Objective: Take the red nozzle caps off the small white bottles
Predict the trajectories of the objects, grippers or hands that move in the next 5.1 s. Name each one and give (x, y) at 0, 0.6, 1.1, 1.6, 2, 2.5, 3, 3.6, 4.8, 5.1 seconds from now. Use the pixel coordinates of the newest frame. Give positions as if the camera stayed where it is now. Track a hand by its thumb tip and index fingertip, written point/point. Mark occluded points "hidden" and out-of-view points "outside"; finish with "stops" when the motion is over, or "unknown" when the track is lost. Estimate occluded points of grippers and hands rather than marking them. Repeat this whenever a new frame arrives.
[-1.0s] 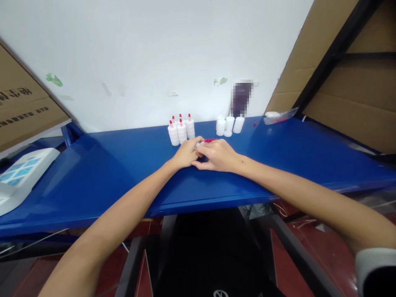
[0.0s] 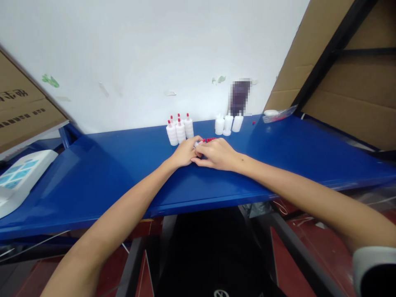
small white bottle: (197, 145) (197, 146) (196, 144) (196, 143) (194, 143) (193, 144) (196, 145) (194, 153) (191, 145) (192, 146)
red nozzle cap: hidden hidden hidden (202, 139) (200, 139) (197, 135) (205, 141) (204, 142) (219, 141) (218, 141)
left hand: (200, 151)/(203, 148) (199, 151)/(205, 147) (199, 150)/(204, 144) (200, 148)/(203, 146) (201, 144)/(202, 146) (199, 136)/(200, 143) (208, 143)/(204, 148) (204, 142)/(205, 151) (195, 134)/(198, 140) (196, 135)/(198, 141)
right hand: (193, 159)/(200, 158) (191, 163)/(201, 156) (194, 159)/(201, 155) (194, 157)/(200, 153) (190, 157)/(198, 151) (205, 136)/(205, 137) (205, 135)/(210, 142) (200, 137)/(207, 146) (222, 143)/(221, 143) (219, 141)/(219, 142)

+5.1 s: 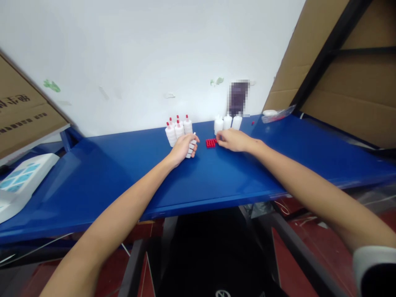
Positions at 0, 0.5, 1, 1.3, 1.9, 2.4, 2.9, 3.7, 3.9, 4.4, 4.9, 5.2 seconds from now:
small white bottle: (192, 147) (192, 147) (196, 144) (198, 144) (197, 144) (197, 143) (197, 142) (218, 125) (232, 125) (232, 126) hidden hidden
left hand: (195, 136)/(198, 142) (195, 136)/(198, 142) (200, 137)/(202, 146) (202, 137)/(203, 146) (200, 138)/(202, 146) (201, 137)/(203, 146) (200, 136)/(203, 145) (198, 132)/(204, 141) (197, 134)/(203, 145) (194, 136)/(200, 143) (197, 143)/(201, 146) (203, 140)/(203, 149)
right hand: (219, 142)/(218, 143) (217, 139)/(216, 139) (193, 160)/(199, 160) (194, 159)/(201, 162) (192, 162)/(201, 160) (196, 155)/(203, 158) (199, 151)/(202, 154) (221, 120)/(220, 126) (229, 117)/(232, 125) (226, 125)/(229, 126) (211, 142)/(212, 146) (204, 145)/(207, 146)

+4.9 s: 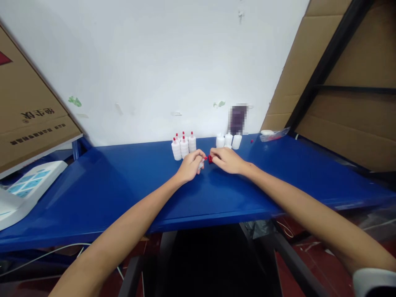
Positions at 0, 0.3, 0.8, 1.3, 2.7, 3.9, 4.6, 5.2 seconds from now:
small white bottle: (200, 164) (200, 160) (202, 166) (203, 162) (206, 162) (202, 159) (235, 141) (234, 141)
red nozzle cap: (206, 158) (207, 156) (213, 156) (217, 155) (219, 156) hidden hidden hidden
left hand: (201, 157)/(204, 160) (207, 155)/(206, 163) (206, 152)/(205, 169) (208, 159)/(202, 171) (210, 160)/(204, 171) (209, 159)/(209, 148) (202, 152)/(202, 159) (201, 159)/(203, 162)
right hand: (214, 157)/(214, 161) (208, 160)/(210, 160) (203, 163)/(205, 169) (218, 154)/(220, 158) (221, 158)/(222, 159) (207, 159)/(206, 160) (234, 134)/(233, 137) (231, 139)/(232, 141)

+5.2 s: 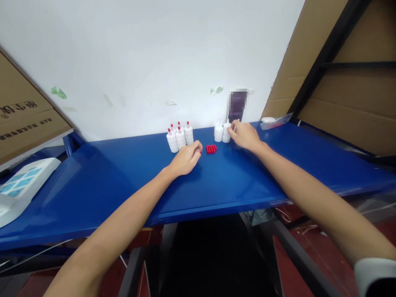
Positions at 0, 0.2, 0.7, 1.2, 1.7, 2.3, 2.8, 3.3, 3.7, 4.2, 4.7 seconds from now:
red nozzle cap: hidden hidden hidden hidden (201, 151) (200, 153) (210, 151) (218, 149) stops
left hand: (198, 151)/(201, 154) (201, 150)/(201, 156) (201, 152)/(201, 158) stops
right hand: (230, 129)/(231, 131) (229, 128)/(230, 131) (228, 131)/(226, 130) (229, 129)/(223, 126) (221, 133)/(222, 137) (200, 158)/(202, 159) (199, 157)/(204, 163) (219, 149)/(224, 151) (221, 152)/(222, 152) stops

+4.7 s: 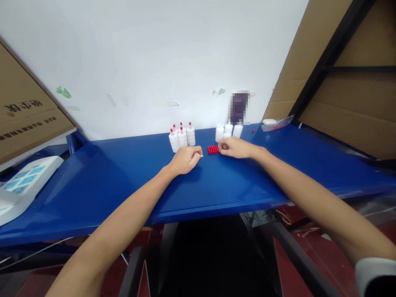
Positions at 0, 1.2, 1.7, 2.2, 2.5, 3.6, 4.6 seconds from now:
small white bottle: (200, 155) (210, 141) (235, 132) (233, 131) (233, 131) hidden hidden
red nozzle cap: hidden hidden hidden hidden hidden (202, 150) (206, 141)
left hand: (198, 154)/(201, 160) (202, 146)/(204, 140) (202, 147)/(205, 148) (203, 150)/(207, 151) (205, 150)/(209, 150) (203, 150)/(205, 153) (208, 156)/(205, 137)
right hand: (221, 152)/(222, 153) (214, 140)/(219, 147) (235, 126)/(233, 132) (231, 127)/(231, 132) (231, 126)/(232, 132) (213, 143)/(212, 141) (207, 146)/(205, 145)

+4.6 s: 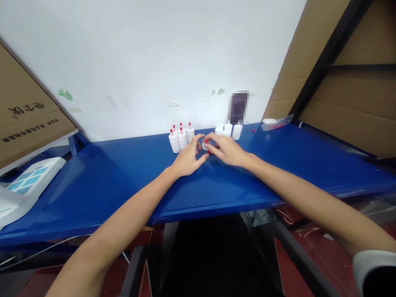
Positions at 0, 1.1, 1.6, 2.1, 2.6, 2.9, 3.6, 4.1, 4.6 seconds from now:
small white bottle: (204, 146) (200, 155) (201, 157) (202, 157) (202, 157) (202, 157) (198, 156) (193, 151) (194, 148)
red nozzle cap: (206, 141) hidden hidden hidden (219, 151) (219, 151) hidden hidden hidden
left hand: (208, 156)/(205, 137) (202, 155)/(207, 156) (202, 155)/(206, 158) (202, 156)/(206, 159) (203, 157)/(207, 160) (203, 157)/(207, 159) (204, 155)/(205, 151) (198, 155)/(199, 139) (201, 152)/(200, 133)
right hand: (207, 146)/(205, 145) (217, 138)/(222, 143) (214, 149)/(225, 150) (218, 159)/(226, 156) (220, 157)/(223, 156) (220, 155)/(222, 156) (215, 150)/(218, 151) (201, 162)/(192, 155) (206, 155)/(194, 147)

